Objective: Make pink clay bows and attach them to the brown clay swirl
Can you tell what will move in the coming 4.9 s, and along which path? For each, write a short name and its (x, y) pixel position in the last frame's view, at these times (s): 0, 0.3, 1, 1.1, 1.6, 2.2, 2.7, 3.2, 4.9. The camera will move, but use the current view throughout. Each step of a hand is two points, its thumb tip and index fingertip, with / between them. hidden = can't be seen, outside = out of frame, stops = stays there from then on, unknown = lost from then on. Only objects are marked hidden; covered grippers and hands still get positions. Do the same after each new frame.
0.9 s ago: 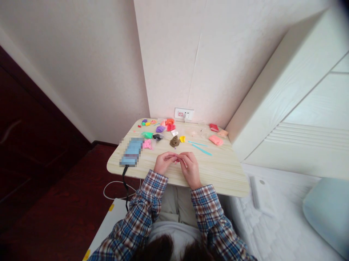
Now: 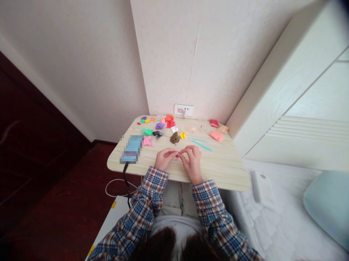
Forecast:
left hand: (177, 151)/(178, 148) (174, 150)/(175, 146) (170, 148)/(171, 145) (170, 148)/(172, 145) (174, 150)/(175, 147) (179, 153)/(181, 153) (178, 154)/(181, 147) (178, 154)/(181, 147) (168, 148)/(170, 145)

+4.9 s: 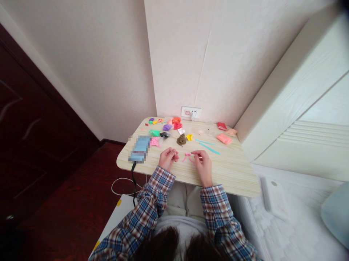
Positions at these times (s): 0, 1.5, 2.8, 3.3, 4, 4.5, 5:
left hand: (175, 149)/(177, 146) (179, 150)/(180, 148) (185, 155)/(187, 152) (186, 157)/(188, 154) (184, 155)/(187, 154) (183, 154)/(186, 151) (187, 157)/(183, 154)

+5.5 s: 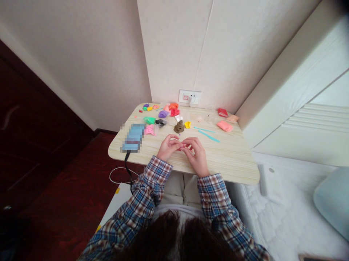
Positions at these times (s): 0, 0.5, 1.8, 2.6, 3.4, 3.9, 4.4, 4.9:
small light purple clay piece: (182, 146) hidden (182, 142) (182, 144) (182, 143) (182, 143) (186, 142) (188, 130)
left hand: (185, 145)/(179, 139) (184, 144)/(180, 139) (182, 140)/(181, 139) (183, 142)/(181, 141) (183, 142)/(180, 141) (182, 142)/(181, 140) (187, 144)/(186, 138) (188, 131)/(188, 129)
right hand: (182, 147)/(181, 145) (181, 147)/(177, 143) (182, 143)/(183, 144) (182, 147)/(180, 144) (183, 145)/(178, 141) (184, 143)/(181, 142) (188, 141)/(187, 143) (191, 131)/(187, 129)

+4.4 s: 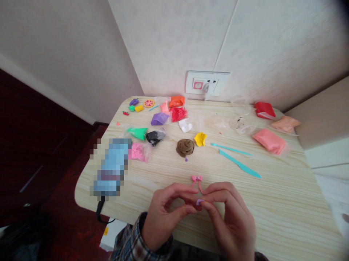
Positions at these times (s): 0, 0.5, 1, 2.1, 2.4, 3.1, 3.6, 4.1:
small light purple clay piece: (198, 203) (204, 181) (205, 185) (199, 184) (199, 185) (195, 185) (199, 189) (200, 185)
left hand: (201, 210)/(199, 194) (203, 181)/(205, 179) (206, 186)/(211, 185) (204, 184)/(199, 186) (205, 186)/(199, 187) (199, 184)/(193, 187) (205, 191)/(191, 190) (207, 191)/(197, 184)
right hand: (202, 199)/(202, 207) (212, 183)/(203, 183) (205, 185)/(209, 188) unknown

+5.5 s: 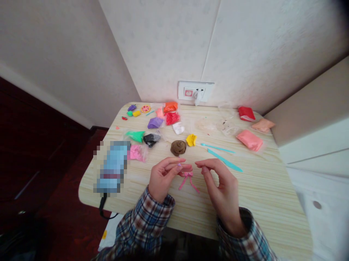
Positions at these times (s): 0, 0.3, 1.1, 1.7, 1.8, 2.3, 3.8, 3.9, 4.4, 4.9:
left hand: (185, 164)/(186, 162) (189, 167)/(187, 170) (176, 151)/(183, 161) (167, 152)/(174, 162) (167, 153)/(174, 162) (161, 153)/(168, 162) (178, 163)/(183, 168) (179, 164)/(183, 169) (180, 165)/(183, 171) (181, 167)/(184, 172)
right hand: (204, 168)/(197, 168) (200, 170)/(193, 168) (209, 165)/(205, 165) (205, 186)/(205, 164) (206, 186)/(205, 165) (200, 185)/(196, 165) (210, 181)/(200, 163) (209, 180)/(198, 163) stops

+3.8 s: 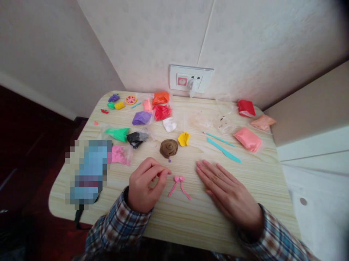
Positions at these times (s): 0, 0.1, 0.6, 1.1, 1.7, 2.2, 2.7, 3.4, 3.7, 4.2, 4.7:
teal plastic clay knife: (224, 151) (224, 151) (224, 151) (224, 151) (224, 151) (224, 151) (224, 157) (213, 175) (217, 177) (222, 178) (209, 171)
left hand: (165, 169)/(171, 174) (167, 171)/(172, 176) (168, 172)/(172, 178) (169, 175)/(173, 180) (166, 172)/(172, 175) (171, 184)/(179, 180) (171, 182)/(179, 181) (172, 181)/(178, 184) stops
right hand: (201, 185)/(191, 168) (201, 185)/(189, 168) (200, 185)/(187, 169) (203, 184)/(188, 169) (206, 185)/(190, 169) (226, 165)/(224, 151) (228, 156)/(228, 159) (215, 178)/(213, 173) (219, 180)/(216, 179) (219, 177)/(218, 178) (216, 175)/(213, 177)

